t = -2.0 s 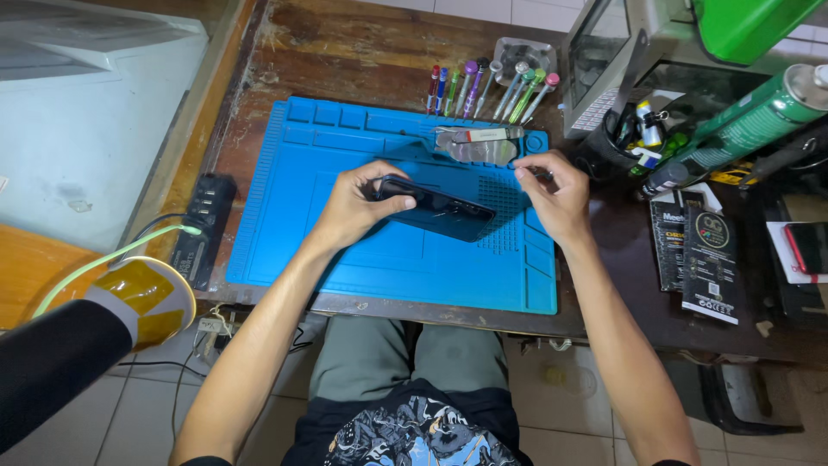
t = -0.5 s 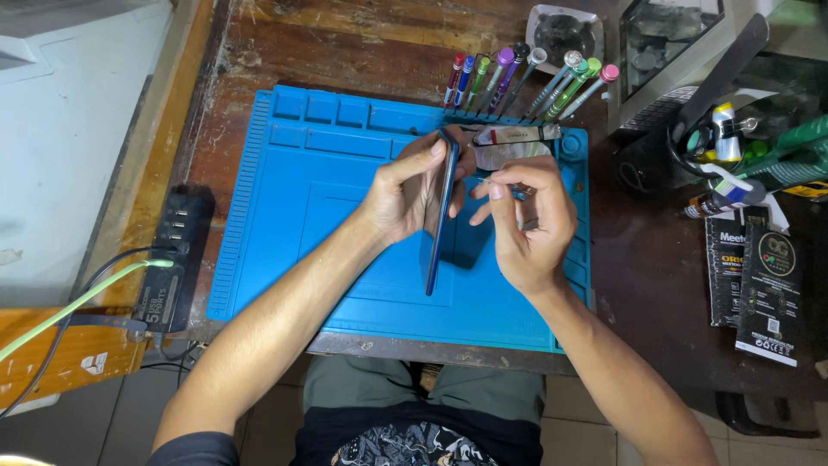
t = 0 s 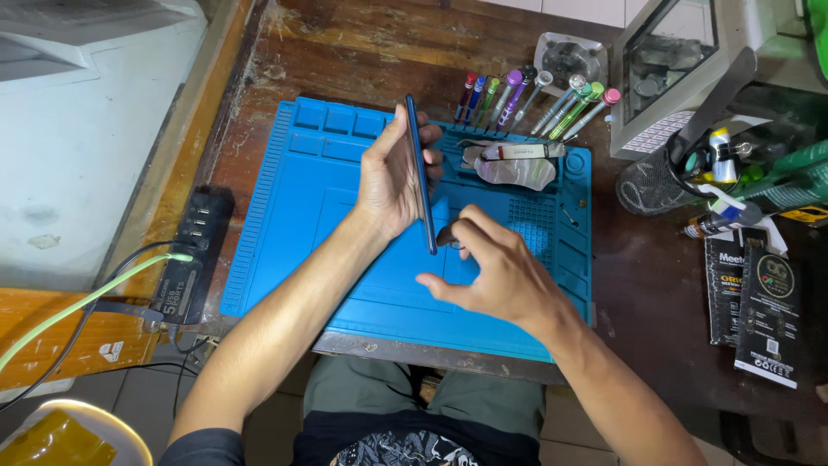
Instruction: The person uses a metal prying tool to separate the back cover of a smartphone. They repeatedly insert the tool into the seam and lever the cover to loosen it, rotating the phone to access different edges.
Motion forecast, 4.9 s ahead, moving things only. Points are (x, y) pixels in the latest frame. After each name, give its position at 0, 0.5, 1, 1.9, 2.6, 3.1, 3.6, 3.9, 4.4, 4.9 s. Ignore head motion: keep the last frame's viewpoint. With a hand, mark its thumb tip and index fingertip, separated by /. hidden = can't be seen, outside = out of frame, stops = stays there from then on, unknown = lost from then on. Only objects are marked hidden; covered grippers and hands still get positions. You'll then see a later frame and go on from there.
blue smartphone: (420, 175) (426, 177) (446, 195) (480, 185) (445, 179) (458, 170) (442, 163) (439, 159) (451, 166) (437, 140)
metal prying tool with white handle: (515, 151) (515, 151) (515, 151) (515, 151) (515, 151) (515, 151) (515, 151) (515, 151) (511, 145) (546, 169)
left hand: (403, 104)/(421, 119) (402, 115)/(425, 128) (430, 145)/(449, 163) (469, 166)/(484, 172) (434, 146)/(457, 180) (441, 141)/(448, 175) (434, 136)/(445, 169) (422, 136)/(437, 163) (435, 144)/(449, 166) (443, 144)/(433, 142)
right hand: (429, 271)/(440, 246) (438, 240)/(454, 247) (443, 252)/(468, 267) (497, 152)/(526, 198) (478, 191)/(476, 217) (465, 239)/(452, 238) (547, 186)/(542, 184) (558, 186)/(559, 187) (525, 162)/(522, 154) (565, 147)/(536, 180)

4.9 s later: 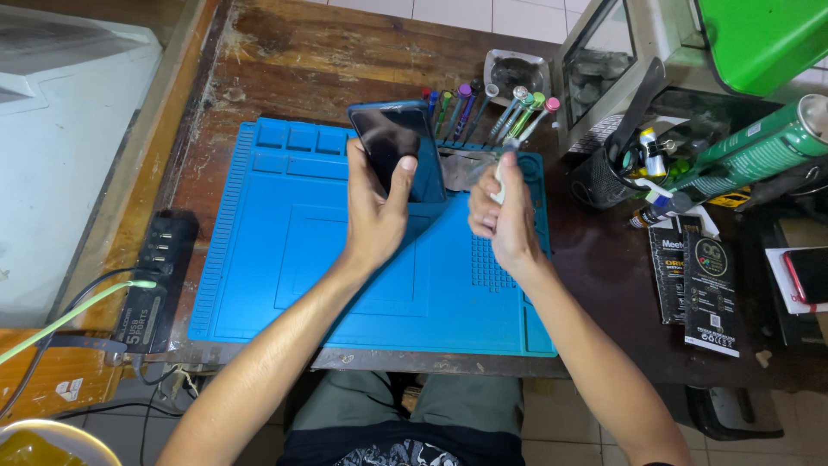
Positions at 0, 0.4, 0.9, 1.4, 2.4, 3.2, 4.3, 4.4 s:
blue smartphone: (399, 153) (477, 229) (456, 210) (428, 217) (418, 222) (425, 233) stops
metal prying tool with white handle: (502, 175) (501, 172) (523, 193) (495, 214) (492, 180) (499, 191) (509, 198) (512, 200)
left hand: (405, 157)/(395, 155) (476, 220)/(471, 209) (405, 203)/(444, 130) (432, 173)/(435, 170) (418, 167)/(422, 183) (431, 170)/(445, 194) stops
right hand: (517, 154)/(495, 186) (472, 185)/(488, 204) (465, 188)/(513, 222) (499, 204)/(482, 244) (480, 187)/(466, 186) (470, 211)/(480, 194) (465, 214)/(472, 208) (466, 216)/(474, 209)

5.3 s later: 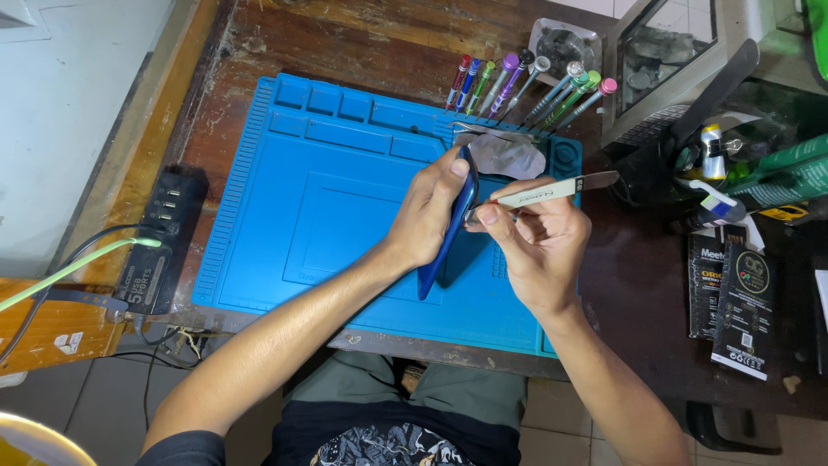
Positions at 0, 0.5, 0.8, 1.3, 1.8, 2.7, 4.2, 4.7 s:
blue smartphone: (449, 221) (447, 222) (444, 223) (446, 222) (440, 218) (429, 211) (437, 199) (434, 202)
metal prying tool with white handle: (541, 193) (535, 192) (532, 198) (528, 196) (511, 201) (492, 204) (488, 198) (481, 201)
left hand: (466, 143)/(481, 187) (463, 157)/(475, 196) (461, 157)/(473, 198) (458, 153)/(472, 198) (450, 145)/(466, 198) (425, 130)/(448, 170) (441, 141)/(470, 145) (437, 140)/(461, 173)
right hand: (486, 206)/(492, 204) (479, 205)/(486, 202) (477, 210)/(484, 207) (470, 209)/(475, 210) (458, 213)/(464, 212) (446, 221)/(449, 218) (451, 212)/(453, 209) (442, 222)/(442, 220)

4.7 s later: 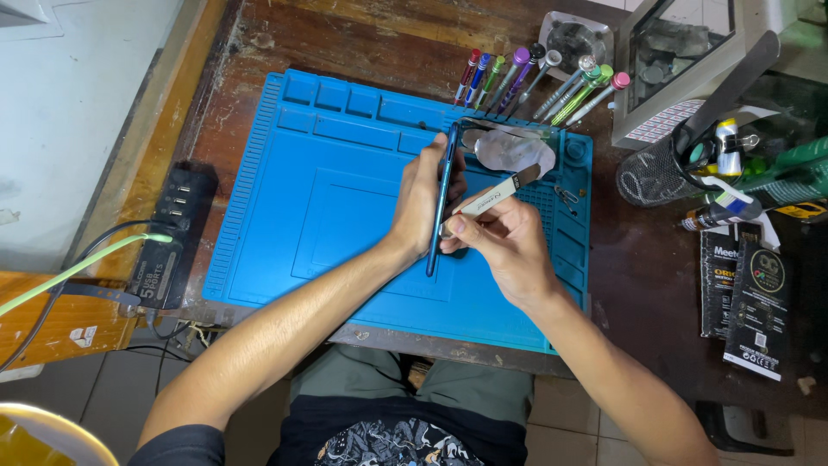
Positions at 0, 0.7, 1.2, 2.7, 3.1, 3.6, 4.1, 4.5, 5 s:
blue smartphone: (442, 199) (450, 195) (451, 192) (468, 170) (457, 169) stops
metal prying tool with white handle: (490, 198) (500, 193) (499, 193) (517, 187) (504, 195) (489, 200) (503, 204) (496, 200) (487, 203)
left hand: (446, 137)/(469, 170) (448, 156)/(472, 163) (446, 160)/(469, 178) (455, 140)/(476, 164) (448, 136)/(464, 187) (449, 139)/(467, 190) (441, 139)/(462, 193) (444, 136)/(462, 174) (445, 134)/(463, 167)
right hand: (451, 219)/(451, 218) (459, 212)/(460, 211) (460, 212)/(462, 208) (479, 204)/(480, 200) (463, 213)/(465, 208) (452, 219)/(453, 214) (455, 224)/(458, 223) (455, 218)/(455, 218) (448, 222)/(448, 219)

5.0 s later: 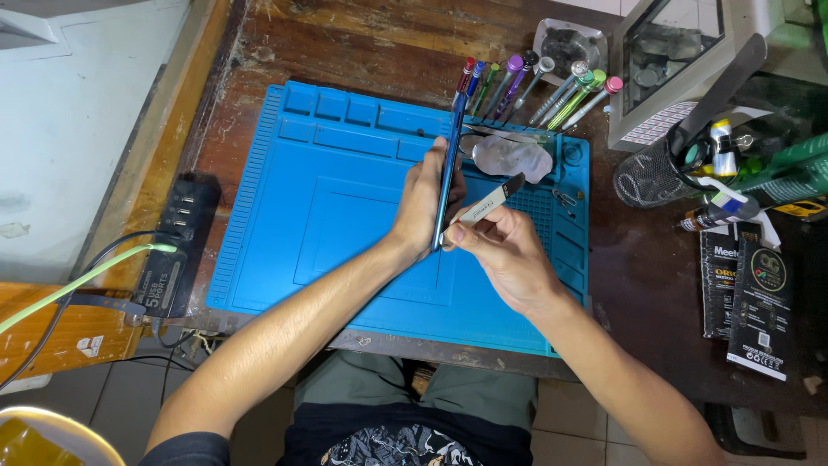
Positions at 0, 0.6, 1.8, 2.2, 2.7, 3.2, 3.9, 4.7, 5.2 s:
metal prying tool with white handle: (484, 207) (490, 210) (491, 203) (484, 204) (499, 210) (505, 211) (491, 203) (510, 199) (519, 197)
left hand: (441, 140)/(460, 173) (437, 140)/(454, 177) (438, 134)/(456, 186) (443, 135)/(457, 189) (438, 134)/(453, 182) (437, 139)/(453, 180) (444, 146)/(459, 186) (439, 144)/(460, 176) (457, 142)/(467, 202)
right hand: (445, 227)/(445, 224) (445, 232)/(447, 230) (449, 223)/(449, 221) (448, 224)/(448, 223) (449, 230)/(451, 228) (453, 223)/(457, 222) (446, 228)/(450, 228) (459, 215)/(463, 219) (470, 211)/(472, 213)

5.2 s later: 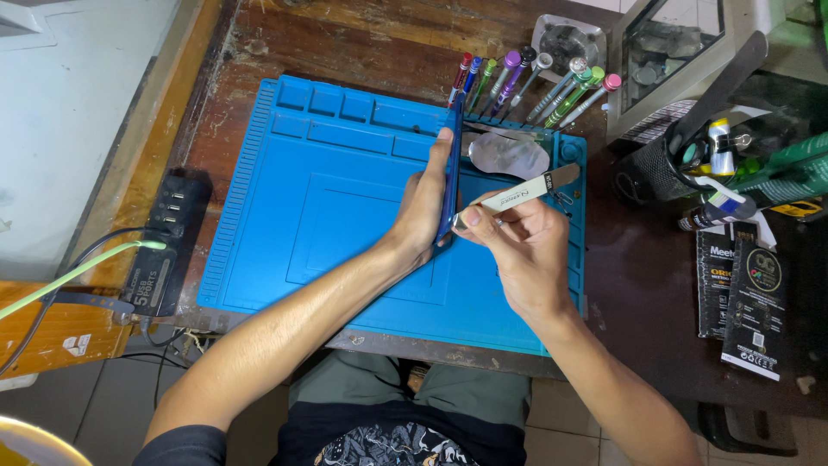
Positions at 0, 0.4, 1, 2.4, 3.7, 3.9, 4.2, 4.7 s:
blue smartphone: (452, 168) (452, 169) (451, 168) (446, 167) (452, 171) (459, 180) (454, 182) (451, 185)
metal prying tool with white handle: (515, 195) (499, 194) (512, 199) (509, 205) (503, 191) (512, 197) (513, 200) (495, 207)
right hand: (465, 210)/(467, 212) (459, 212)/(462, 209) (457, 217)/(460, 220) (458, 203)/(461, 206) (452, 212)/(458, 208) (455, 217)/(461, 215) (456, 215)/(461, 212) (447, 227)/(454, 222)

